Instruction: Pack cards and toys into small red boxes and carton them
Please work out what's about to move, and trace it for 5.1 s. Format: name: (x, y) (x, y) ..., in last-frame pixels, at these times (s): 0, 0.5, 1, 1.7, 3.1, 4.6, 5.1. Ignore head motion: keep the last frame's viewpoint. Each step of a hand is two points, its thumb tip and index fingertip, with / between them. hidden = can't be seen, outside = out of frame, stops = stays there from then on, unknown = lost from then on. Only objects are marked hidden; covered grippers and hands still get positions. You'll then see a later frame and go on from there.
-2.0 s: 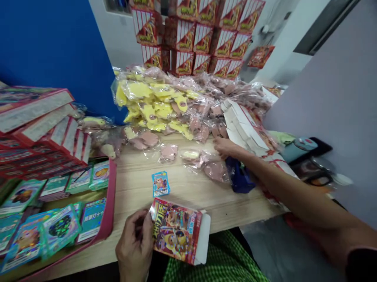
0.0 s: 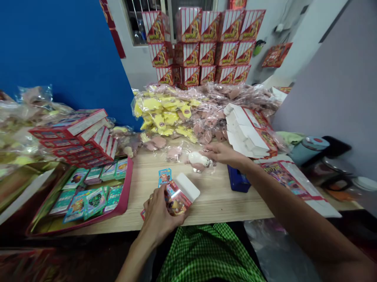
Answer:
small red printed box: (175, 199) (175, 199) (186, 209) (194, 210) stops
bagged pink and white toy: (199, 161) (208, 184) (206, 204) hidden hidden hidden hidden
small stack of green cards: (95, 201) (95, 201) (95, 201) (95, 201) (135, 196) (143, 187) (145, 188)
blue and orange picture card: (164, 177) (164, 177) (164, 177) (164, 177) (164, 177) (167, 179) (169, 169)
green picture card: hidden hidden hidden hidden (136, 195) (144, 186) (161, 175)
left hand: (180, 212)/(168, 186) (178, 215)/(169, 182) (193, 232)/(180, 185) (141, 185)/(140, 176) (130, 195)/(132, 178) (144, 195)/(151, 193) (152, 170)/(153, 173)
right hand: (203, 152)/(203, 157) (208, 174)/(201, 178) (208, 188)/(201, 195) (158, 175)/(164, 180) (163, 181)/(158, 175) (176, 188)/(169, 187) (176, 165)/(177, 171)

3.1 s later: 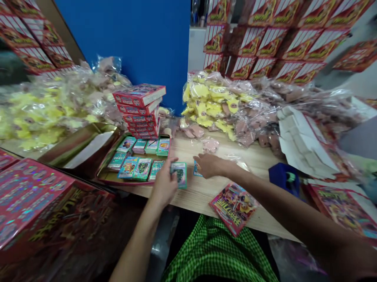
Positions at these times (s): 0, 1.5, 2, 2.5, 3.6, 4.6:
small red printed box: (234, 207) (234, 207) (234, 207) (243, 195) (247, 188) (247, 189)
small stack of green cards: (179, 175) (181, 169) (184, 169) (187, 170) stops
blue and orange picture card: (198, 168) (201, 169) (212, 159) (259, 168) hidden hidden
green picture card: (179, 175) (181, 168) (206, 163) (257, 170) hidden hidden
left hand: (174, 172)/(177, 158) (180, 177)/(185, 176) (204, 156)/(198, 158) (252, 202)/(241, 166) (231, 171)/(231, 171) (243, 198)/(251, 192)
right hand: (201, 170)/(195, 162) (210, 179)/(204, 176) (221, 158)/(221, 164) (274, 167)/(265, 159) (263, 180)/(256, 183) (272, 200)/(262, 200)

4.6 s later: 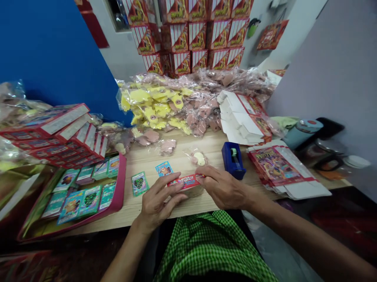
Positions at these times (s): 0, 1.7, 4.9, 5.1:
small red printed box: (186, 183) (202, 179) (41, 114) (41, 114)
small red printed box: (274, 165) (274, 165) (206, 197) (206, 225)
left hand: (183, 194)/(184, 185) (201, 184)/(205, 175) (185, 194)/(177, 179) (179, 199)/(180, 191)
right hand: (206, 184)/(198, 188) (205, 179)/(201, 158) (207, 189)/(203, 178) (203, 194)/(199, 193)

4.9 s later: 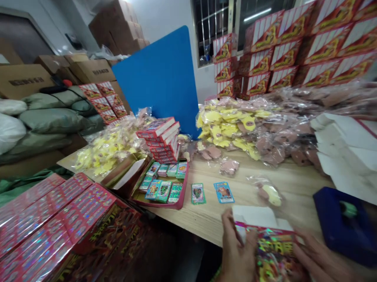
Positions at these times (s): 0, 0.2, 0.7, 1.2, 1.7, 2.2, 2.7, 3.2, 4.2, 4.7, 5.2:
small red printed box: (274, 252) outside outside outside outside (272, 243) (267, 218) (271, 217) (290, 234) (289, 229) (283, 225)
left hand: (258, 233)/(242, 208) (246, 234)/(245, 225) (248, 246)/(242, 240) (245, 246)/(246, 240) (252, 278)/(249, 247) (260, 235)/(255, 212) (256, 225)/(263, 217) (258, 208)/(267, 203) (285, 234)/(299, 233) (286, 235)/(298, 229) (293, 235)/(306, 230)
right hand: (287, 244)/(278, 224) (286, 248)/(274, 242) (285, 255)/(284, 260) (278, 257)/(281, 264) (282, 273)/(276, 266) (317, 250)/(300, 234) (308, 237)/(288, 227) (319, 221)/(297, 202) outside (305, 243)/(293, 201) (296, 237)/(301, 202)

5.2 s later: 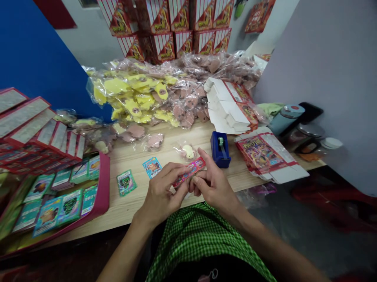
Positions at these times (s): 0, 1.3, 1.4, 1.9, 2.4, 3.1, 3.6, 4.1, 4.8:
small red printed box: (190, 172) (163, 187) (161, 188) (174, 195) (181, 191) (181, 191) (181, 191) (186, 180) (181, 170)
small bagged pink and yellow toy: (187, 150) (182, 168) (183, 171) (183, 192) hidden hidden hidden hidden hidden
blue picture card: (152, 167) (152, 167) (152, 167) (152, 167) (152, 167) (147, 166) (145, 150) (191, 143) (199, 143)
green picture card: (126, 183) (126, 183) (126, 183) (126, 183) (126, 183) (129, 179) (126, 176) (189, 144) (198, 144)
left hand: (188, 179)/(194, 171) (166, 200)/(162, 170) (164, 201)/(160, 170) (178, 218)/(170, 173) (136, 177)/(126, 168) (126, 179)/(117, 166) (120, 167)/(121, 168) (193, 186)/(178, 160) (186, 180)/(173, 153)
right hand: (191, 178)/(197, 150) (196, 170)/(176, 171) (201, 176)/(178, 181) (192, 200)/(156, 187) (163, 178)/(150, 170) (153, 164)/(146, 162) (150, 147)/(146, 150) (198, 137)/(191, 135) (212, 136)/(209, 134)

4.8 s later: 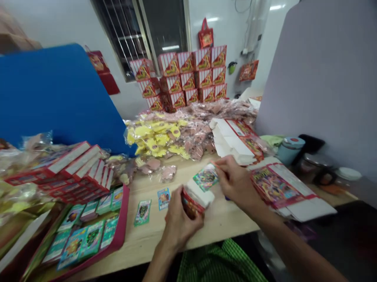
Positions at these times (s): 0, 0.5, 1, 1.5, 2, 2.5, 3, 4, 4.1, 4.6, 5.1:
small red printed box: (193, 203) (180, 203) (180, 202) (186, 208) (190, 204) (191, 206) (191, 203) (204, 199) (205, 200) (207, 198) (203, 201)
green picture card: (206, 178) (187, 192) hidden hidden hidden hidden hidden hidden hidden hidden hidden
left hand: (199, 214)/(185, 185) (192, 205)/(165, 185) (194, 198)/(163, 186) (172, 197)/(172, 197) (179, 203)/(170, 187) (180, 208)/(183, 201) (183, 204)/(183, 194) (199, 203)/(205, 194) (201, 204)/(208, 197) (204, 205)/(209, 200) (203, 205)/(201, 193)
right hand: (217, 171)/(215, 169) (199, 195)/(189, 183) (199, 197)/(192, 184) (199, 199)/(193, 198) (203, 194)/(195, 176) (206, 195)/(197, 195) (205, 197)/(194, 195) (236, 188)/(236, 192) (233, 186)/(234, 188) (242, 199)/(244, 204) (206, 200)/(201, 179)

